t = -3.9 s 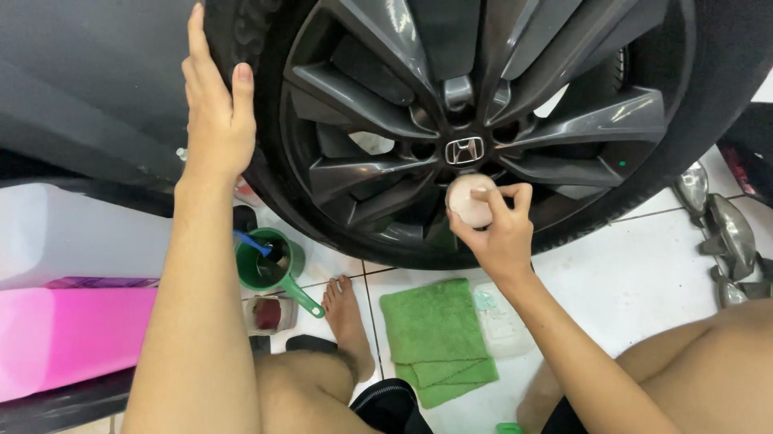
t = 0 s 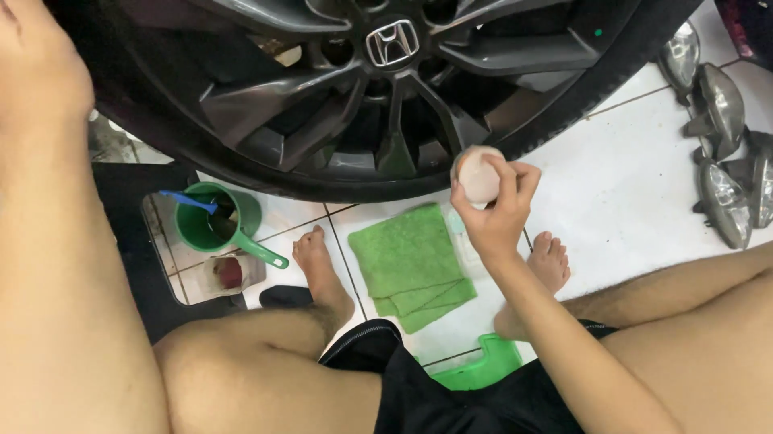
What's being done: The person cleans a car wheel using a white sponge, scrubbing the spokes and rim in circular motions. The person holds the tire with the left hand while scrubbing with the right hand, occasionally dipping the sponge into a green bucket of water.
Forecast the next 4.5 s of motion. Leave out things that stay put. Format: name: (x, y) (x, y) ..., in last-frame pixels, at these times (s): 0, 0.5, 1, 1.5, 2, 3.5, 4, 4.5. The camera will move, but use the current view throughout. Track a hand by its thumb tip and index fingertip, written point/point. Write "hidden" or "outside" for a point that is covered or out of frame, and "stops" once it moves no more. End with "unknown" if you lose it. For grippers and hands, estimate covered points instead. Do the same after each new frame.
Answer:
round white sponge pad: (479, 176) (485, 135) (438, 121) (419, 88) (402, 42) (397, 85) (409, 23) (430, 36)
right hand: (456, 186)/(484, 161) (465, 147)/(485, 117) (420, 134)/(448, 98) (401, 118)/(409, 73) (394, 79)/(387, 32) (390, 103)/(377, 77) (392, 60)/(393, 17) (416, 69)/(414, 26)

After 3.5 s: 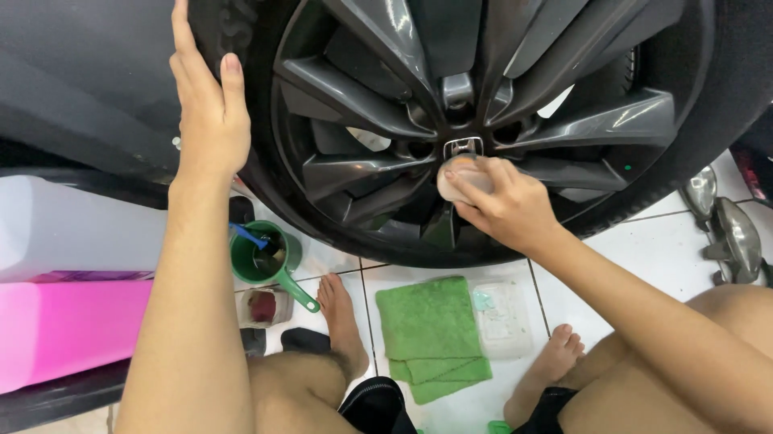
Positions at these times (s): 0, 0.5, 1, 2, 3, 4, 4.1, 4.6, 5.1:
round white sponge pad: (464, 180) (483, 140) (497, 150) (597, 126) (570, 131) (484, 166) (504, 140) (479, 151) (501, 123)
left hand: (223, 60)/(177, 9) (228, 56)/(179, 4) (230, 56)/(181, 3) (243, 57)/outside stops
right hand: (455, 192)/(449, 171) (464, 162)/(473, 134) (481, 170)/(487, 142) (556, 146)/(589, 109) (534, 146)/(560, 111) (474, 178)/(477, 158) (488, 156)/(495, 132) (466, 167)/(468, 142) (478, 140)/(492, 111)

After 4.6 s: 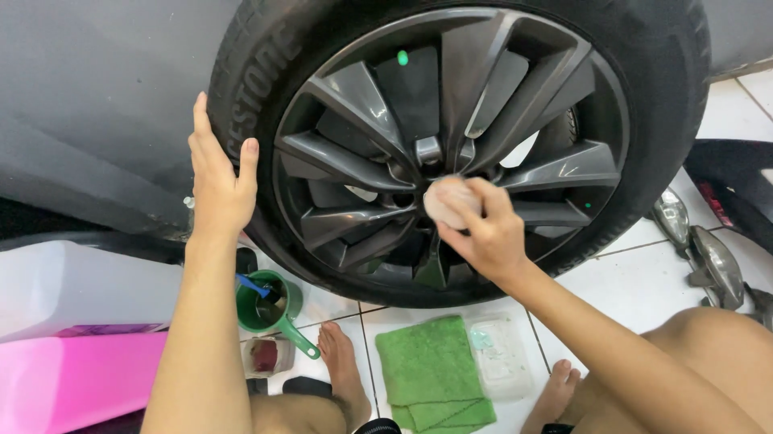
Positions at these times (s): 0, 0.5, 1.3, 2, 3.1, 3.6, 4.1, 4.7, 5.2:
round white sponge pad: (452, 203) (468, 179) (505, 157) (500, 144) (509, 146) (586, 94) (590, 125) (598, 157) (596, 158)
right hand: (442, 216)/(441, 195) (450, 193)/(458, 169) (483, 174)/(496, 144) (476, 168)/(484, 135) (493, 169)/(498, 139) (542, 125)/(580, 93) (551, 142)/(596, 116) (566, 172)/(606, 142) (568, 170)/(600, 146)

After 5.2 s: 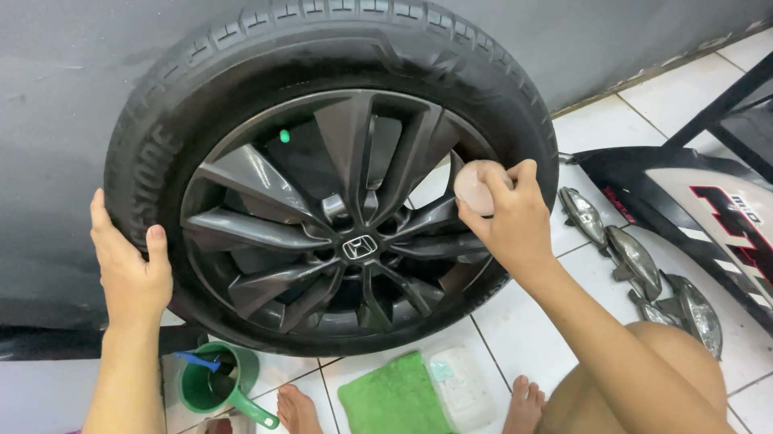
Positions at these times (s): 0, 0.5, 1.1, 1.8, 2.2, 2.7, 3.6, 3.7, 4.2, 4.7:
round white sponge pad: (482, 188) (464, 189) (460, 201) (417, 224) (435, 203) (427, 213) (383, 235) (376, 239) (389, 217) (413, 190)
right hand: (462, 202)/(482, 178) (444, 202)/(462, 174) (436, 223)/(455, 192) (401, 242)/(413, 213) (420, 228)/(428, 199) (412, 239)/(419, 208) (382, 249)/(378, 224) (371, 254)/(365, 230) (382, 231)/(380, 206) (399, 211)/(401, 184)

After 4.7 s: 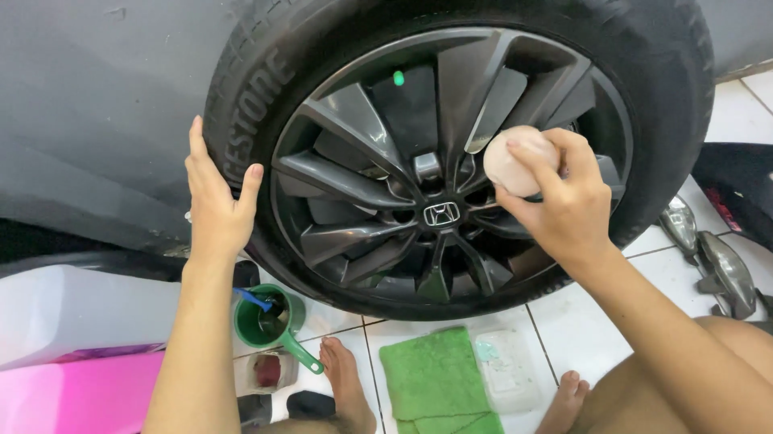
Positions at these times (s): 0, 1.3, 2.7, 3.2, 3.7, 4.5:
round white sponge pad: (521, 160) (458, 210) (467, 160) (470, 141) (477, 115) (468, 124)
right hand: (497, 182)/(510, 152) (447, 224)/(454, 199) (438, 179)/(466, 157) (450, 159)/(471, 142) (457, 143)/(467, 116) (413, 180)/(462, 122)

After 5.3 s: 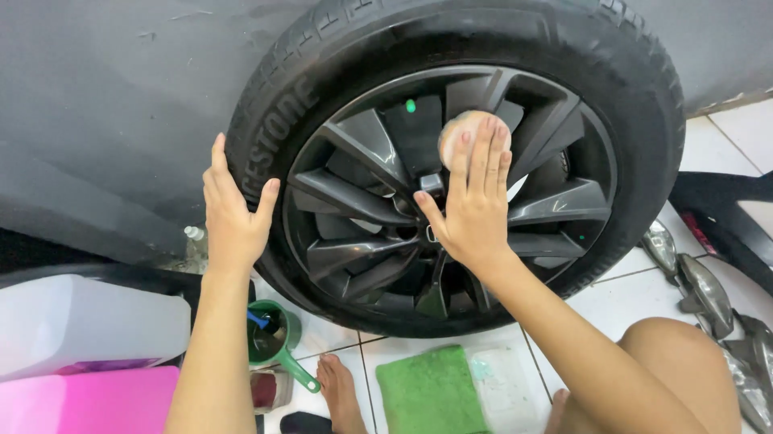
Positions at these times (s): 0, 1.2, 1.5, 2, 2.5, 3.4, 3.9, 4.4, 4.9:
round white sponge pad: (473, 142) (472, 116) (442, 171) (447, 200) (450, 225) (491, 232) (525, 213) (518, 223) (552, 225)
right hand: (415, 192)/(465, 137) (422, 181)/(448, 113) (424, 204)/(419, 159) (429, 226)/(427, 199) (435, 239)/(435, 217) (478, 239)/(479, 224) (499, 233)/(507, 206) (501, 241)/(508, 211) (536, 245)/(544, 215)

